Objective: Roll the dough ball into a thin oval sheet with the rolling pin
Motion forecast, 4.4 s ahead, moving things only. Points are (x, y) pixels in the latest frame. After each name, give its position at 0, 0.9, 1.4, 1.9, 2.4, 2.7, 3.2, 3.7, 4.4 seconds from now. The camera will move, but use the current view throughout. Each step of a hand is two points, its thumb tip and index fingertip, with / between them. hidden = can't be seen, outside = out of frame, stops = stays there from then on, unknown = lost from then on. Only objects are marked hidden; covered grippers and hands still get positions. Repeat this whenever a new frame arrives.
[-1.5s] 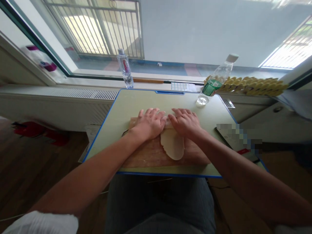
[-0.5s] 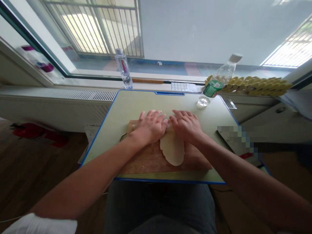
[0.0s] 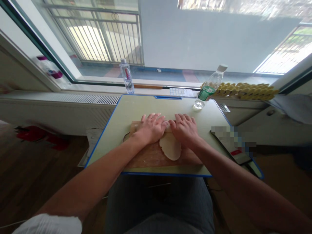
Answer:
wooden rolling pin: (166, 127) (162, 133) (165, 150) (166, 136) (167, 140) (166, 137) (162, 142) (170, 142) (169, 143)
left hand: (166, 123)/(164, 117) (160, 133)/(158, 123) (165, 165)/(165, 146) (165, 135)/(164, 125) (168, 143)/(168, 132) (169, 142)/(171, 134) (156, 126)/(153, 121) (162, 133)/(165, 128) (164, 132)/(163, 124)
right hand: (172, 120)/(174, 115) (169, 127)/(171, 119) (179, 166)/(183, 144) (172, 135)/(177, 124) (177, 136)/(176, 128) (175, 130)/(178, 122) (178, 131)/(179, 126) (185, 131)/(182, 126) (183, 131)/(182, 122)

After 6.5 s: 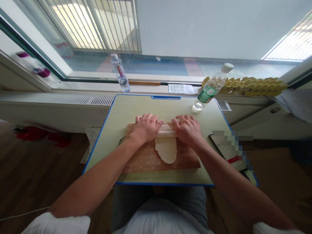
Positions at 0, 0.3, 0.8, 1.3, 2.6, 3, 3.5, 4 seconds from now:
wooden rolling pin: (164, 134) (164, 134) (162, 139) (163, 131) (163, 143) (164, 148) (177, 138) (180, 135)
left hand: (162, 121)/(156, 123) (162, 123)/(157, 124) (159, 136)/(155, 126) (160, 122)/(158, 117) (163, 146)/(158, 129) (162, 156)/(159, 138) (170, 162)/(169, 149) (168, 160)/(172, 159)

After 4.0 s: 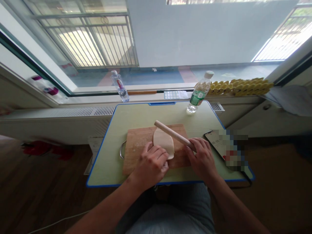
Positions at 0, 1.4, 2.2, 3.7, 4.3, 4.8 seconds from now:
wooden rolling pin: (176, 136) (178, 132) (162, 151) (162, 148) (162, 149) (161, 138)
flat oval dough sheet: (164, 143) (167, 152) stops
left hand: (167, 160)/(170, 159) (159, 132)/(162, 133) (154, 143)/(153, 137) (154, 139)/(155, 130) (157, 142)/(157, 133) (155, 126)/(155, 123)
right hand: (186, 146)/(187, 142) (188, 143)/(188, 140) (174, 144)/(173, 135) (171, 133)/(170, 126) (171, 137)/(170, 127) (167, 122)/(169, 117)

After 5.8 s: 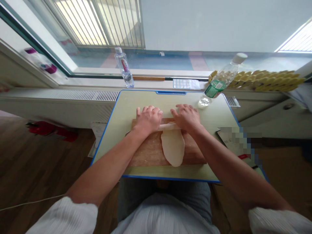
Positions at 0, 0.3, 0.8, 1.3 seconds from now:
wooden rolling pin: (166, 127) (168, 135) (166, 126) (167, 128)
left hand: (162, 113)/(160, 114) (166, 128)/(163, 122) (162, 115)/(161, 114) (162, 118)/(161, 117)
right hand: (173, 110)/(176, 108) (178, 123)/(177, 119) (174, 111)/(175, 109) (173, 113)/(175, 110)

